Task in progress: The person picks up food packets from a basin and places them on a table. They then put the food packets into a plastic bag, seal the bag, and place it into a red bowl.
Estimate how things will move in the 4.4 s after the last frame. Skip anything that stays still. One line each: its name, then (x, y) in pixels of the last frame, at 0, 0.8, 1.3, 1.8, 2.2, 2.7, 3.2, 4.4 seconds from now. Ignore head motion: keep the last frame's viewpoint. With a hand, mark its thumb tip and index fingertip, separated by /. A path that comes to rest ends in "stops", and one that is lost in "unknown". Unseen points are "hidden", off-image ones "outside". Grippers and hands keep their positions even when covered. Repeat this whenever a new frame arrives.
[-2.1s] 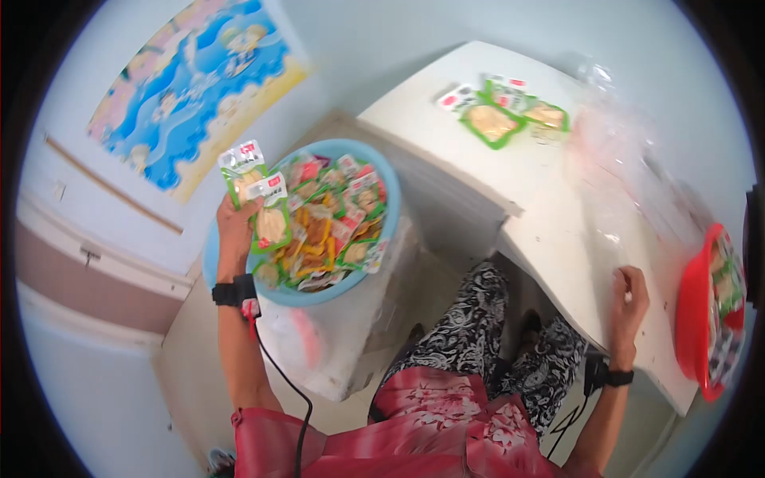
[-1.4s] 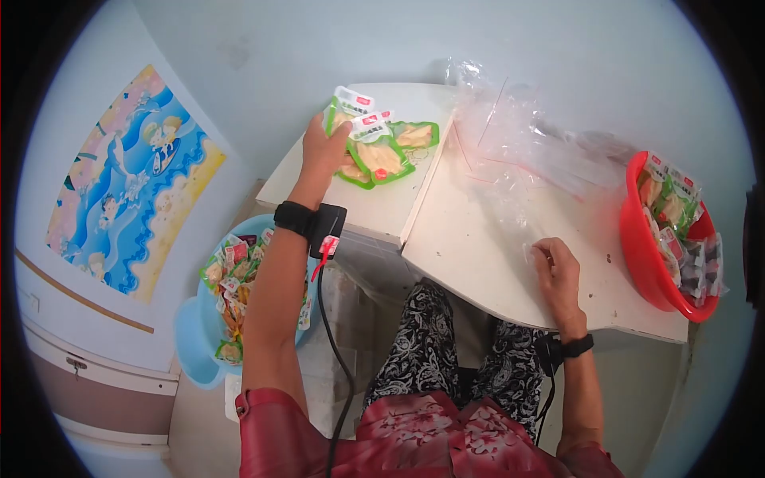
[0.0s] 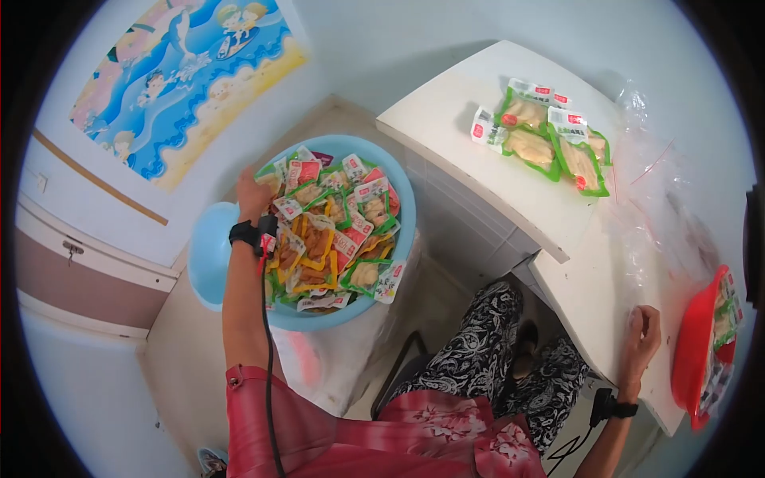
green-edged food packet: (270, 178) (272, 192) (229, 182) (578, 307) (639, 272) (654, 285) stops
clear zip plastic bag: (637, 263) (637, 263) (637, 263) (656, 298) (666, 349) (656, 344) (594, 319) (588, 307)
left hand: (262, 183)/(250, 165) (269, 196)/(261, 188) (230, 201)/(217, 196) (564, 329)/(551, 309) (632, 282)/(629, 261) (632, 380)/(662, 367) (578, 373)/(598, 371) (579, 288)/(575, 283)
right hand: (639, 313)/(637, 312) (640, 310)/(638, 313) (648, 313)/(647, 311) (677, 339)/(676, 333) (688, 372)/(688, 366) (685, 375)/(685, 367) (636, 341)/(638, 333) (651, 294)/(655, 284)

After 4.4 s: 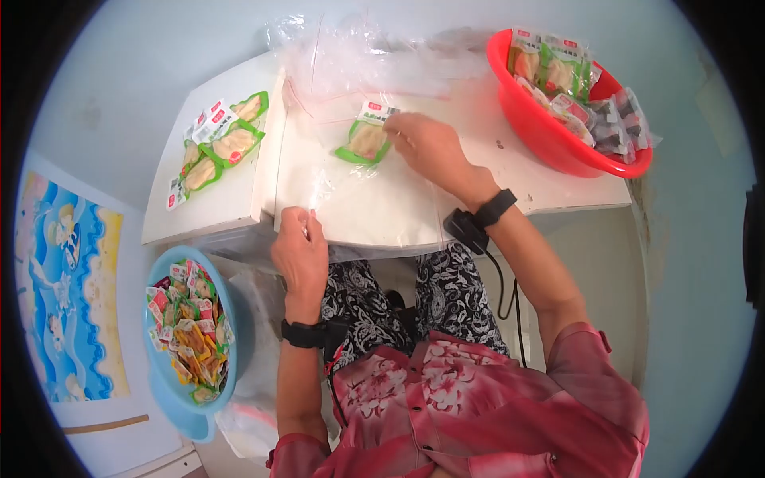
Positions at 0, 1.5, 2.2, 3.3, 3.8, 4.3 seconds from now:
green-edged food packet: (368, 135) (501, 219) (511, 229) (468, 225) (489, 216) (422, 203)
clear zip plastic bag: (365, 209) (381, 187) (386, 190) (371, 188) (385, 184) (398, 197)
left hand: (311, 214)/(302, 215) (436, 222)/(425, 215) (424, 217)/(416, 215) (403, 209)/(405, 213) (413, 218)/(413, 214) (442, 227)/(445, 220)
right hand: (396, 142)/(393, 130) (527, 219)/(534, 191) (534, 233)/(530, 230) (486, 239)/(486, 206) (507, 223)/(514, 191) (447, 223)/(445, 220)

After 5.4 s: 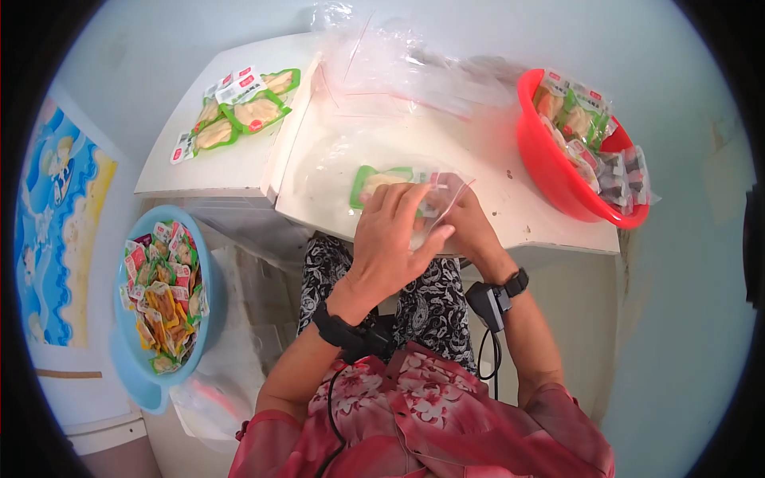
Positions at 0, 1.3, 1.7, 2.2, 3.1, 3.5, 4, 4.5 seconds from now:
green-edged food packet: (387, 186) (376, 217) (378, 206) (369, 196) (354, 199) (365, 202) (382, 215) (385, 215)
clear zip plastic bag: (380, 189) (391, 192) (386, 181) (374, 173) (364, 169) (381, 175) (399, 193) (409, 189)
left hand: (438, 220)/(430, 190) (390, 166)/(382, 125) (370, 139)/(365, 140) (463, 235)/(442, 198) (433, 196)/(413, 178) (461, 182)/(456, 180) (394, 204)/(393, 180) (386, 207)/(358, 176)
right hand: (422, 198)/(422, 189) (416, 208)/(409, 192) (422, 214)/(421, 207) (419, 198)/(415, 187) (412, 204)/(403, 193) (419, 203)/(417, 186) (447, 197)/(441, 193) (474, 219)/(479, 219)

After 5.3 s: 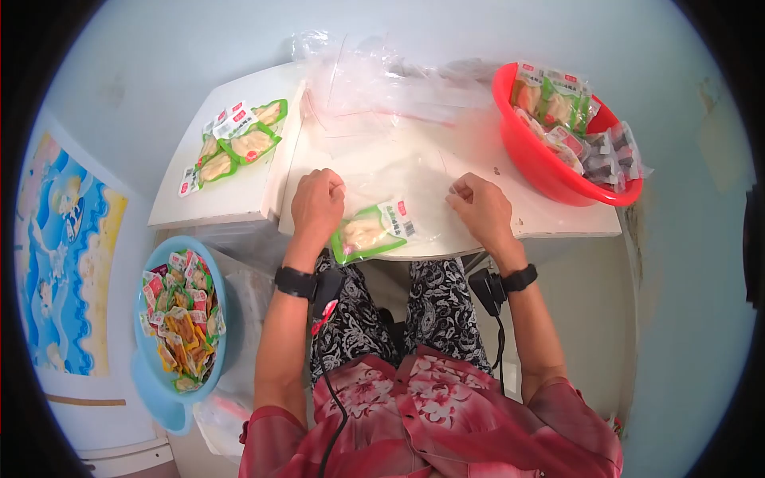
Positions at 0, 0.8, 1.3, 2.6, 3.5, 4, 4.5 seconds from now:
green-edged food packet: (372, 231) (372, 211) stops
green-edged food packet: (246, 136) (246, 136) (248, 138) (506, 228) (526, 223) (489, 206) (439, 175)
clear zip plastic bag: (388, 203) (400, 175) (401, 194) (401, 194) (404, 186) (406, 190) (398, 185)
left hand: (342, 190)/(336, 184) (346, 152)/(345, 146) (247, 162)/(241, 141) (455, 228)/(450, 219) (452, 198)/(447, 199) (460, 204)/(457, 205) (465, 203)/(465, 201)
right hand: (448, 200)/(461, 194) (470, 203)/(476, 189) (504, 200)/(503, 188) (536, 245)/(535, 239) (553, 242)/(550, 237) (517, 217)/(515, 209) (476, 191)/(463, 181)

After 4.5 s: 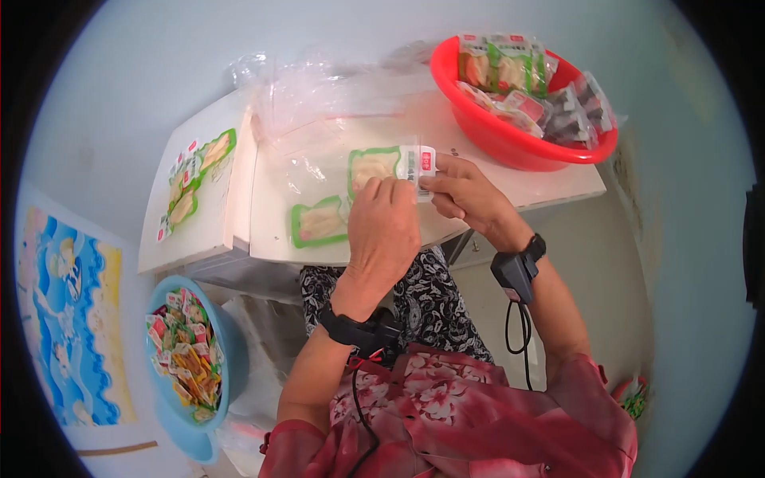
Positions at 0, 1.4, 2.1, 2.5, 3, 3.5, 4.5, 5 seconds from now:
green-edged food packet: (388, 171) (320, 184) stops
green-edged food packet: (160, 221) (160, 221) (160, 221) (160, 221) (154, 196) (292, 204) (449, 171) (418, 192)
left hand: (411, 197)/(410, 195) (359, 241)/(363, 227) (247, 239)/(239, 221) (195, 202)/(161, 199) (170, 206)/(168, 204) (272, 225)/(270, 196) (390, 216)/(376, 194) (398, 197)/(380, 187)
right hand: (424, 181)/(410, 173) (368, 165)/(364, 163) (437, 178)/(430, 173) (438, 176)/(431, 173) (439, 179)/(433, 177) (372, 249)/(368, 210) (468, 170)/(463, 165) (435, 182)/(430, 180)

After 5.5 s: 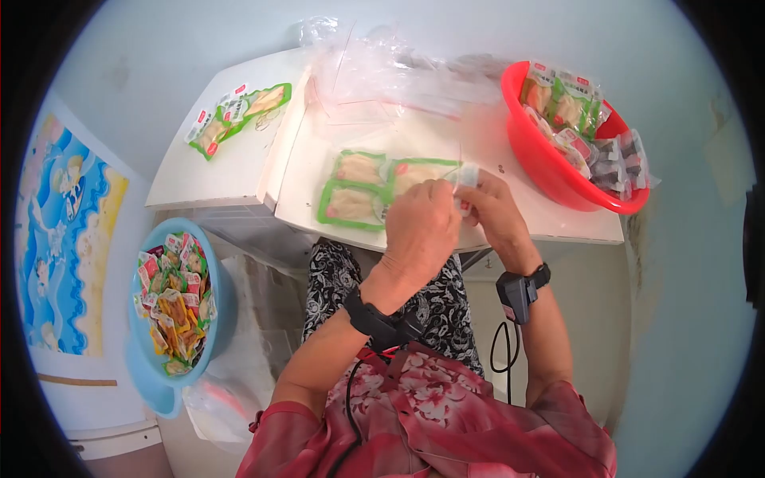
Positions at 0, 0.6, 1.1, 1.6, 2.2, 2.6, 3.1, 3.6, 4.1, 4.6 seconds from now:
green-edged food packet: (208, 134) (208, 134) (208, 134) (208, 134) (209, 130) (201, 139) (312, 174) (486, 237) (489, 208) (436, 177)
green-edged food packet: (430, 180) (401, 212) (368, 212) stops
clear zip plastic bag: (385, 182) (393, 194) (393, 193) (389, 200) (398, 191) (398, 191) (398, 191) (398, 191) (396, 189) (393, 186)
left hand: (450, 199)/(447, 198) (323, 216)/(315, 187) (323, 217)/(315, 182) (336, 219)/(318, 183) (217, 140)/(193, 118) (201, 147)/(190, 135) (285, 193)/(297, 166) (440, 241)/(432, 211) (449, 214)/(445, 206) (453, 206)/(453, 204)
right hand: (455, 183)/(447, 184) (436, 203)/(437, 201) (411, 206)/(412, 201) (406, 211)/(407, 201) (486, 189)/(484, 192) (493, 189)/(489, 190) (475, 202)/(470, 189) (512, 247)/(503, 243) (511, 216)/(507, 210) (460, 184)/(454, 182)

